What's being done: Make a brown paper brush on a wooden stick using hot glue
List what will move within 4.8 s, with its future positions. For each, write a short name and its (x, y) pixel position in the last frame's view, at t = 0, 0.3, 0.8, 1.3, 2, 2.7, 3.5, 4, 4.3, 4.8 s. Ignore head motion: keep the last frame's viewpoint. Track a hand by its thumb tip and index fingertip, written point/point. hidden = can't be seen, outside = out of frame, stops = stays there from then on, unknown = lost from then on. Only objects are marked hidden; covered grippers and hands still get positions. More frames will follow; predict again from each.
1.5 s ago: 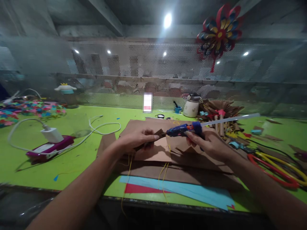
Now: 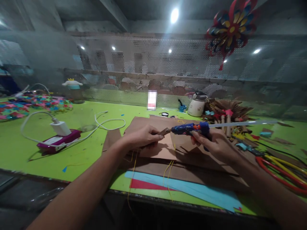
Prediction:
blue hot glue gun: (193, 128) (194, 127) (195, 128) (193, 129) (191, 130) (193, 128) (195, 128) (193, 129) (194, 128) (237, 104)
thin brown paper stick with yellow string: (158, 135) (159, 135) (156, 135) (157, 135) (155, 137) (153, 136) (154, 136) (153, 137) (153, 136) (157, 129)
left hand: (165, 138)/(165, 143) (166, 137)/(166, 140) (163, 134)/(167, 137) (162, 132)/(165, 139) (162, 134)/(165, 139) (161, 132)/(164, 138) (162, 134)/(164, 139) (163, 134)/(164, 139) (162, 134)/(161, 138) (163, 134)/(159, 137)
right hand: (194, 135)/(196, 144) (194, 134)/(193, 142) (195, 136)/(195, 143) (193, 136)/(196, 144) (191, 136)/(197, 144) (192, 136)/(197, 144) (193, 136)/(196, 142) (192, 136)/(196, 144) (192, 136)/(197, 144) (231, 104)/(223, 110)

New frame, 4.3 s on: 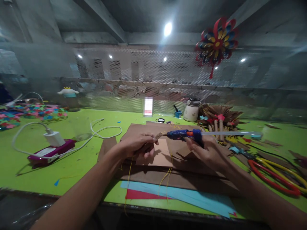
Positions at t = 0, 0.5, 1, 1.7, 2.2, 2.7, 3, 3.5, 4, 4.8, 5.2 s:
blue hot glue gun: (188, 135) (227, 111) (196, 129) (196, 136) stops
thin brown paper stick with yellow string: (149, 144) (153, 136) (150, 139) (143, 140) (144, 153) (141, 160) (140, 162) (137, 162) (135, 163) (138, 163) (138, 163)
tan paper sheet: (160, 154) (160, 154) (160, 154) (160, 154) (160, 154) (160, 154) (160, 154) (148, 155) (148, 155) (150, 152) (149, 152)
loose yellow string: (170, 168) (170, 168) (170, 168) (170, 168) (180, 149) (177, 157) (176, 162) (191, 169) stops
left hand: (158, 141)/(157, 145) (159, 141)/(156, 144) (155, 145)/(160, 141) (146, 145)/(153, 142) (139, 157)/(145, 152) (138, 162)/(141, 160) (136, 163)/(139, 163) (134, 164)/(136, 164) (134, 164)/(135, 165) (135, 165)/(136, 167) (135, 166)/(135, 168)
right hand: (187, 142)/(191, 150) (221, 110)/(214, 116) (196, 133)/(198, 132) (160, 153)/(153, 137) (184, 151)/(186, 156) unknown

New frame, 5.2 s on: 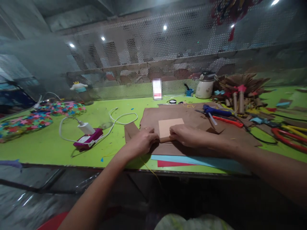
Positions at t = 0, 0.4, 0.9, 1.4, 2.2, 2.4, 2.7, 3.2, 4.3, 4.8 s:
left hand: (158, 142)/(158, 144) (158, 141)/(159, 143) (158, 141)/(162, 137) (159, 142)/(166, 139) (163, 140)/(165, 140) (163, 138)/(164, 139) (161, 136)/(161, 138) (164, 138)/(162, 138) stops
right hand: (173, 137)/(175, 139) (173, 135)/(174, 138) (173, 136)/(173, 138) (173, 136)/(173, 138) (167, 140)/(168, 142) (168, 139)/(169, 141) (167, 135)/(169, 140) (167, 135)/(166, 137) (174, 135)/(172, 138) (176, 135)/(173, 136)

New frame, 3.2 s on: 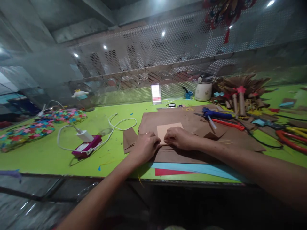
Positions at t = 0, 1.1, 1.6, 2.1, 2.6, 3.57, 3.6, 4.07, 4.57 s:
left hand: (163, 144)/(161, 144) (162, 142)/(160, 142) (163, 142)/(163, 143) (162, 139)/(161, 142) (161, 137)/(162, 138) (158, 136)/(159, 137) (158, 136)/(159, 138) (160, 135)/(157, 138) (160, 131)/(158, 136)
right hand: (166, 141)/(165, 143) (173, 141)/(171, 144) (174, 141)/(172, 142) (176, 137)/(175, 140) (179, 137)/(181, 142) (179, 137)/(179, 141) (179, 137)/(179, 141) (176, 138)/(175, 140) (176, 135)/(173, 136)

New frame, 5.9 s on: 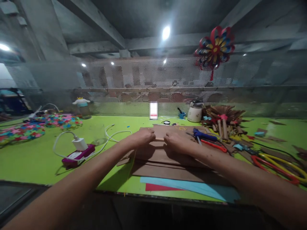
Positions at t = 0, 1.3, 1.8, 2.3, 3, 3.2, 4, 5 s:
thin brown paper stick with yellow string: hidden (145, 131) (141, 192) outside (157, 229) outside hidden hidden
tan paper sheet: (160, 139) (168, 137) (175, 175) (188, 193) (193, 183) (186, 181) (182, 149) (170, 132)
loose yellow string: hidden hidden hidden hidden (208, 153) (222, 159) (201, 161) (256, 200)
left hand: (152, 140)/(151, 142) (169, 156)/(173, 159) (179, 165)/(179, 183) (187, 202)/(205, 225) (185, 200)/(186, 211) (181, 203)/(179, 211) (179, 158)/(174, 171) (170, 142)/(168, 151)

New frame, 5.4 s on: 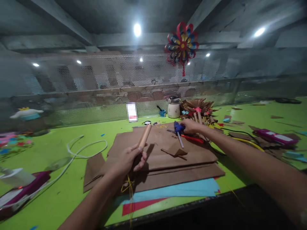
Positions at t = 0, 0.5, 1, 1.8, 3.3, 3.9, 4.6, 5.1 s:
blue hot glue gun: (179, 128) (183, 120) (178, 134) (177, 133) (179, 130) (181, 129) (182, 127) (181, 130)
tan paper sheet: (145, 137) (150, 136) (152, 139) (154, 140) (155, 141) (154, 140) (154, 140) (155, 142)
left hand: (147, 148)/(148, 150) (151, 144)/(152, 147) (154, 147)/(155, 150) (156, 150)/(157, 155) (156, 151)/(157, 156) (155, 151)/(156, 156) (155, 152)/(157, 157) (154, 153)/(157, 151)
right hand: (185, 131)/(182, 130) (187, 123)/(180, 129) (181, 138)/(176, 147) (180, 138)/(177, 146) (181, 136)/(183, 146) (182, 136)/(183, 145) (184, 133)/(186, 144) (181, 135)/(185, 144)

